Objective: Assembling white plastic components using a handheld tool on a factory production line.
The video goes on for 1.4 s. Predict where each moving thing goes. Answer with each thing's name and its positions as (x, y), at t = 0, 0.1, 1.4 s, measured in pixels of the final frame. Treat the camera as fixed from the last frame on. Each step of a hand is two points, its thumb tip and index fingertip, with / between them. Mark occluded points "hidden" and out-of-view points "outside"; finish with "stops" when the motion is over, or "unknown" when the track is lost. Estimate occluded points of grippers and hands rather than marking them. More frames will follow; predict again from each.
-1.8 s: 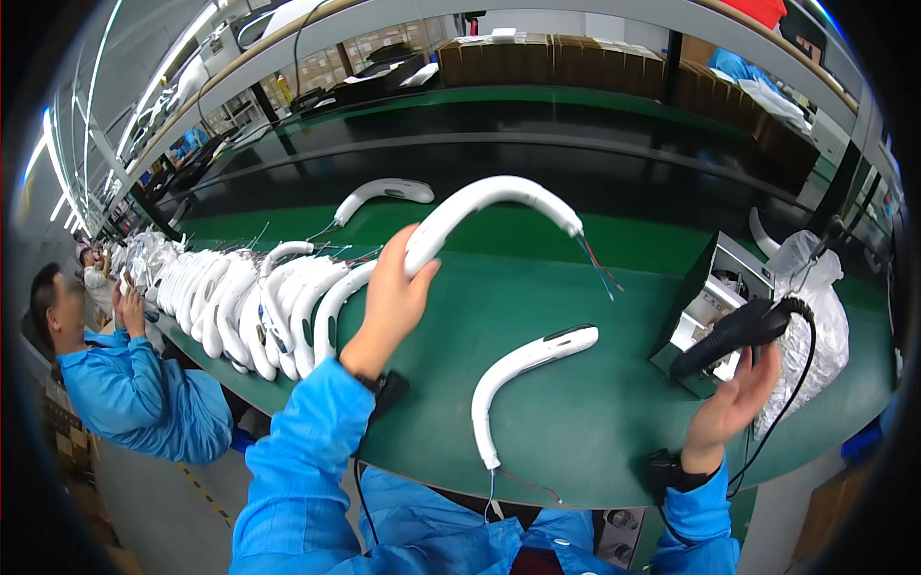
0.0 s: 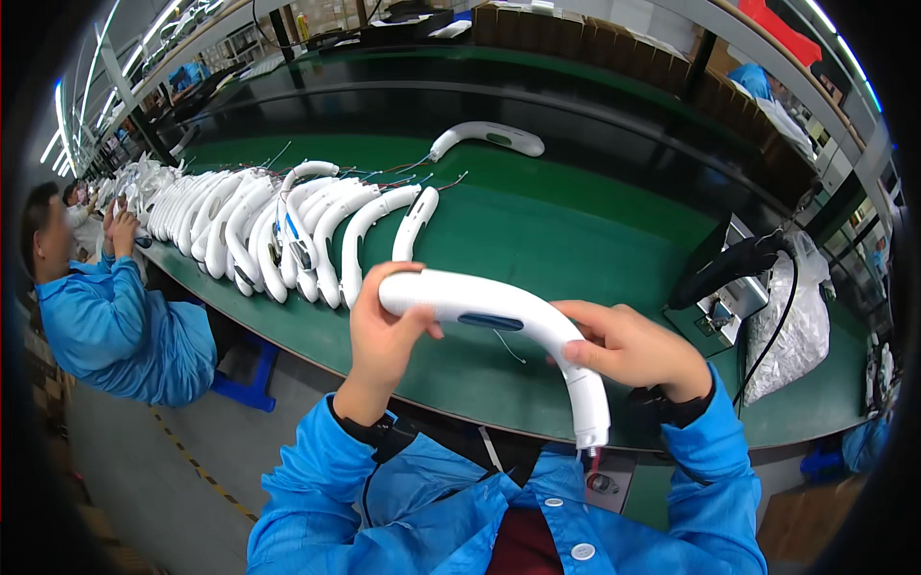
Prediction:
curved white plastic component with wires: (511, 308) (510, 328) (439, 256)
curved white plastic component with wires: (485, 131) (485, 131) (544, 134)
left hand: (436, 306)/(423, 267) (438, 277)/(427, 240) (435, 267)/(437, 237)
right hand: (565, 352)/(549, 316) (560, 347)/(535, 339) (574, 160)/(594, 141)

